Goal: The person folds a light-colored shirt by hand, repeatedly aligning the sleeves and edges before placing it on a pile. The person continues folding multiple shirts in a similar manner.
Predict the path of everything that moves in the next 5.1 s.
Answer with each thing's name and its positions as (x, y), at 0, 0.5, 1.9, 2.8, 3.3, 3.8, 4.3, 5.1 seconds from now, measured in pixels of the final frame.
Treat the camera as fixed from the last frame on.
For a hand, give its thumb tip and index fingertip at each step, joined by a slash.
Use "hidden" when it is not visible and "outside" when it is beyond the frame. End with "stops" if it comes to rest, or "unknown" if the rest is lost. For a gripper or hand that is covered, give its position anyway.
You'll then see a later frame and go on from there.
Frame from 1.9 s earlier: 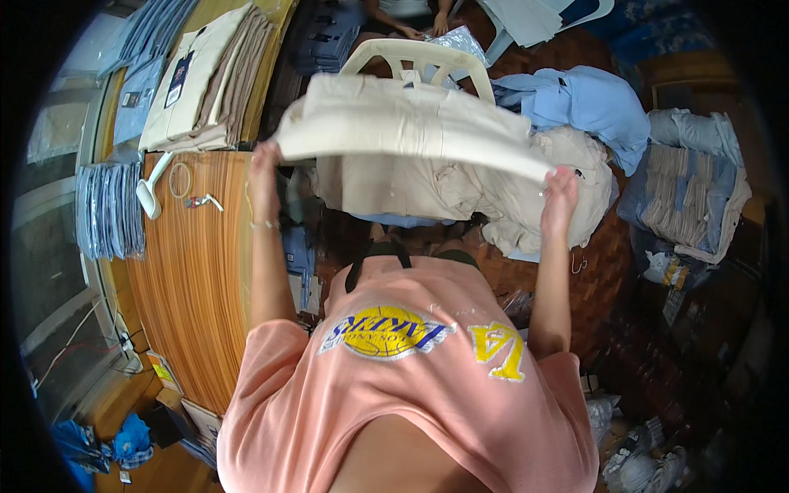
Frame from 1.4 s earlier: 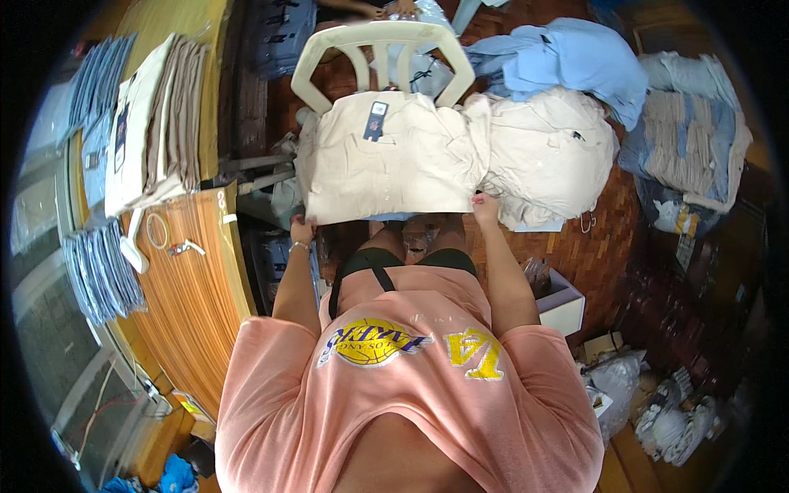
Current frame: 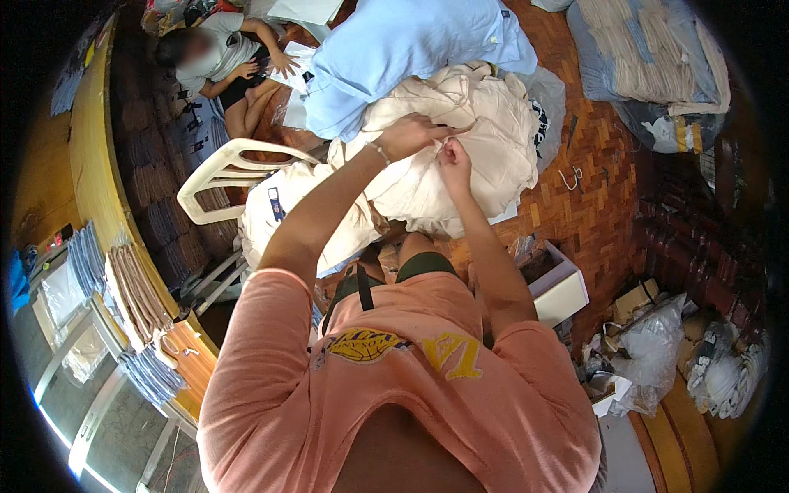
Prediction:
cream button-up shirt: (444, 166) (363, 253) (402, 236) (392, 266) (392, 262) (432, 156) (451, 153) (372, 201)
left hand: (432, 144)/(444, 137) (409, 124)/(415, 112) (375, 177)/(373, 168) (394, 199)/(392, 192) (393, 201)/(392, 195) (395, 187)/(396, 181) (398, 170)/(407, 172) (271, 212)/(282, 203)
right hand: (438, 149)/(440, 148) (405, 158)/(411, 155) (400, 177)/(403, 166) (434, 201)/(434, 194) (433, 204)/(434, 195) (486, 111)/(486, 88) (507, 117)/(507, 109) (502, 117)/(501, 122)

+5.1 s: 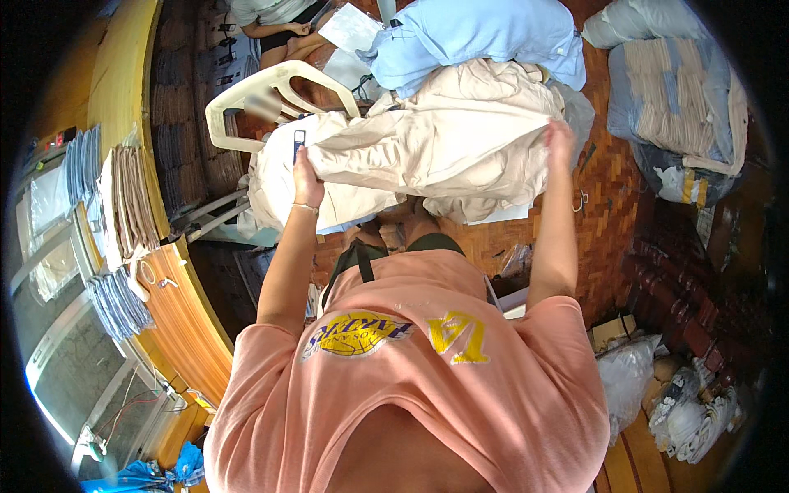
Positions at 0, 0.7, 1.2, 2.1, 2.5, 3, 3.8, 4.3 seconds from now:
cream button-up shirt: (432, 148) (399, 145) (381, 156) (257, 150) (325, 175) (310, 163) (315, 170) (315, 170)
left hand: (303, 146)/(316, 142) (294, 158)/(308, 153) (253, 169)/(268, 160) (170, 225)/(176, 219) (252, 219)/(255, 219) (230, 213)/(232, 214) (444, 145)/(446, 131) (502, 81)/(505, 64)
right hand: (547, 118)/(544, 122) (491, 94)/(491, 94) (503, 107)/(486, 105) (401, 115)/(402, 111) (410, 168)/(415, 168) (407, 148)/(416, 144) (504, 126)/(504, 123) (505, 85)/(518, 86)

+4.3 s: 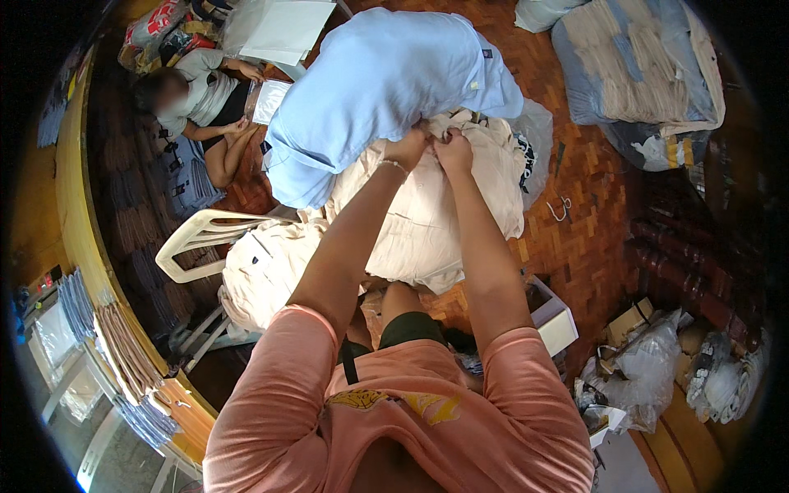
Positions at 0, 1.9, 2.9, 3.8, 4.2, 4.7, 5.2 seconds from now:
cream button-up shirt: (432, 203) (407, 265) (396, 287) (398, 286) (402, 267) (414, 209) (405, 229)
left hand: (431, 138)/(428, 116) (367, 245)/(358, 244) (373, 284)/(368, 273) (369, 284)/(367, 279) (361, 309)/(365, 302) (400, 253)/(395, 253) (357, 248)/(383, 244)
right hand: (438, 138)/(454, 132) (440, 225)/(438, 214) (415, 278)/(420, 271) (417, 280)/(419, 274) (439, 244)/(442, 220) (454, 191)/(456, 186) (444, 212)/(440, 206)

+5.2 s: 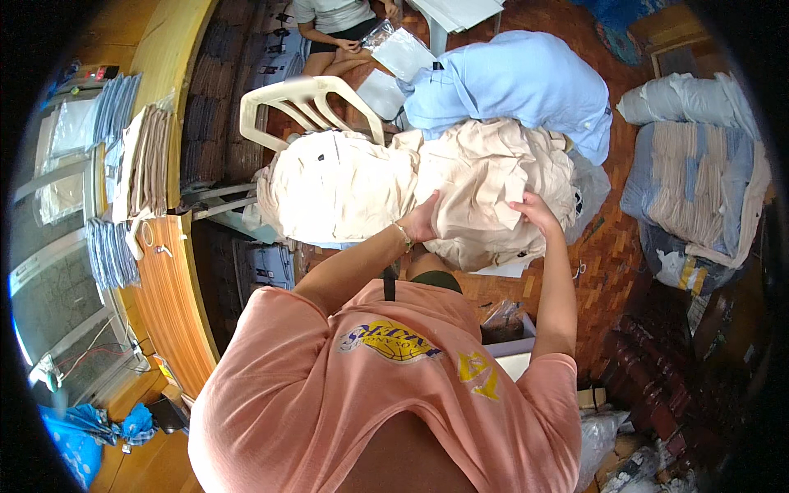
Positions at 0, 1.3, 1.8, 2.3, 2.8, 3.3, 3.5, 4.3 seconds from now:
cream button-up shirt: (478, 197) (483, 190) (464, 193) (495, 179) (469, 190) (420, 186) (318, 186) (298, 169)
left hand: (440, 187)/(459, 197) (397, 180)/(391, 188) (388, 176)/(394, 183) (352, 140)/(362, 141) (367, 170)/(379, 175) (239, 160)/(249, 149) (172, 163)/(178, 160) (226, 203)/(234, 205)
right hand: (515, 200)/(513, 195) (572, 171)/(562, 161) (515, 177)/(515, 175) (612, 180)/(626, 172) (556, 191)/(554, 193) (652, 261)/(649, 249) (638, 233)/(647, 217) (433, 191)/(432, 186)

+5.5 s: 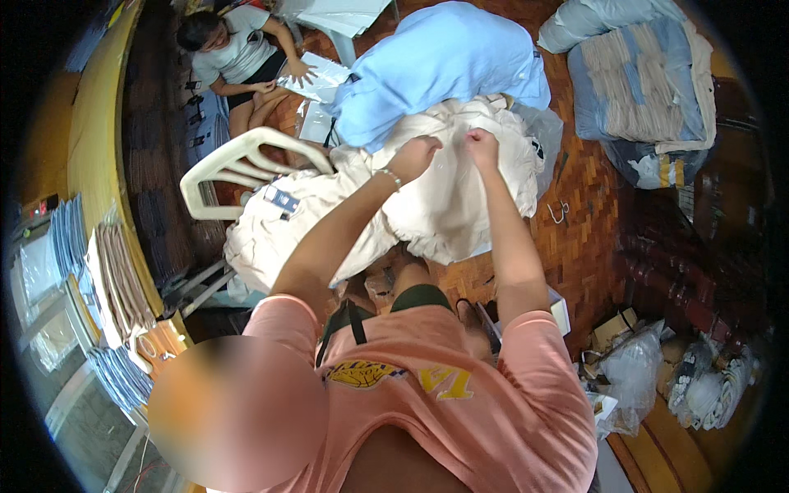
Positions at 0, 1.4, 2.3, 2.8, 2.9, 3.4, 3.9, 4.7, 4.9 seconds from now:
cream button-up shirt: (450, 185) (461, 197) (445, 228) (445, 237) (442, 241) (432, 240) (428, 239) (424, 236) (444, 228)
left hand: (438, 151)/(440, 141) (499, 101)/(504, 95) (427, 192)/(419, 180) (427, 226)/(426, 217) (427, 233)/(426, 224) (418, 241)/(415, 234) (415, 242)/(413, 236) (409, 242)/(411, 237) (421, 255)/(426, 249)
right hand: (467, 136)/(466, 136) (451, 182)/(451, 165) (439, 189)/(442, 175) (466, 218)/(467, 212) (465, 226)/(467, 220) (455, 238)/(458, 234) (453, 239)/(454, 235) (450, 243)/(452, 239) (466, 216)/(463, 201)

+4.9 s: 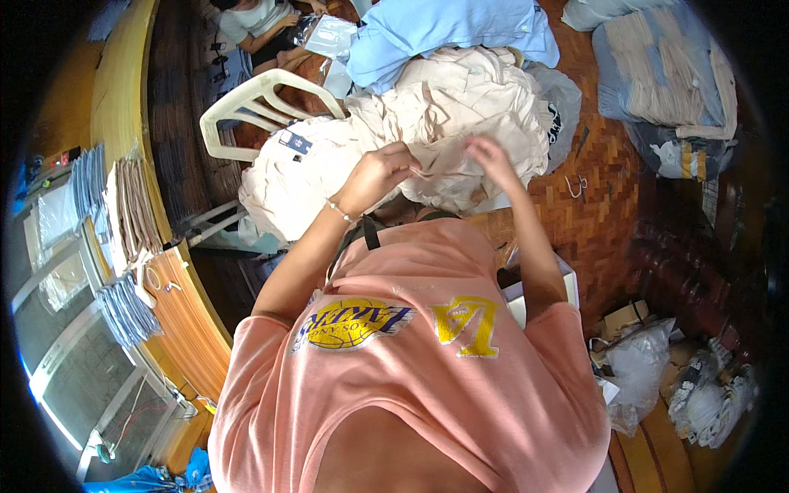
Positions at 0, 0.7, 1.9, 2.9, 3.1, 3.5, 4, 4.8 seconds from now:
cream button-up shirt: (441, 160) (450, 136) (433, 112) (364, 187) (311, 178) (250, 153) (309, 173) (309, 173)
cream button-up shirt: hidden hidden hidden hidden (429, 167) (429, 167) (429, 167) (463, 110)
left hand: (412, 173)/(416, 168) (408, 138)/(405, 148) (301, 159)/(310, 155) (257, 237)/(266, 236) (197, 245)/(204, 239) (158, 214)/(163, 211) (258, 241)/(256, 238) (463, 74)/(466, 68)
right hand: (468, 157)/(466, 142) (500, 130)/(484, 136) (602, 138)/(599, 142) (457, 119)/(452, 118) (434, 93)/(433, 73) (323, 58)/(335, 41) (402, 185)/(406, 175) (483, 89)/(486, 85)

